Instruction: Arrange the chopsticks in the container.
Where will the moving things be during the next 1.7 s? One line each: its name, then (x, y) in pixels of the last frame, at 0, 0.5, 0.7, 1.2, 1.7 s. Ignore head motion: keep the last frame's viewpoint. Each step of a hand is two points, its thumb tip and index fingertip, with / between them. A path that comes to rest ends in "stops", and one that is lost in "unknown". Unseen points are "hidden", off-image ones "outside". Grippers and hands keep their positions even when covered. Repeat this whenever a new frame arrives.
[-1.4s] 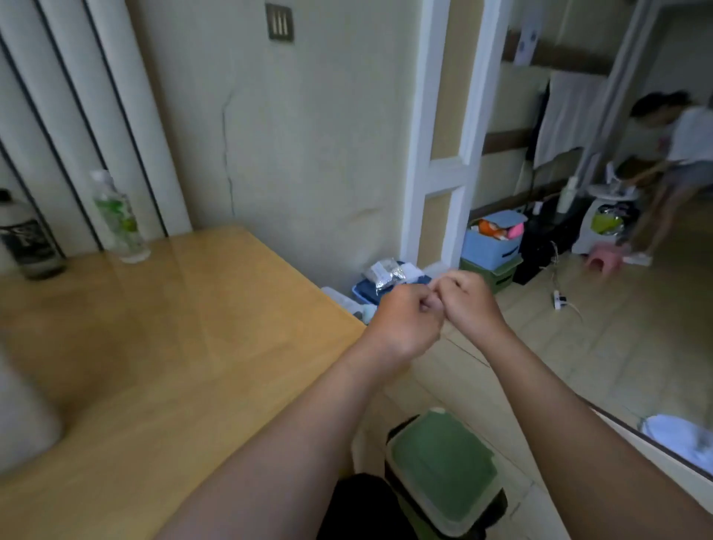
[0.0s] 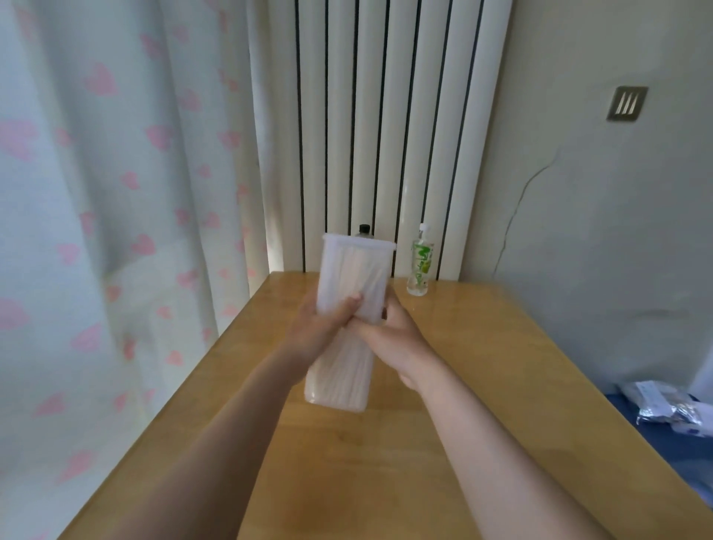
translucent plastic container of chopsticks: (349, 323) (383, 316) (353, 322) (335, 345) (335, 345)
left hand: (363, 294)/(354, 293) (390, 294)/(374, 277) (363, 302)/(347, 276) (354, 337)/(332, 309) (351, 338)/(329, 310)
right hand: (340, 314)/(358, 286) (375, 309)/(387, 282) (346, 325)/(364, 286) (332, 363)/(351, 312) (327, 358)/(355, 309)

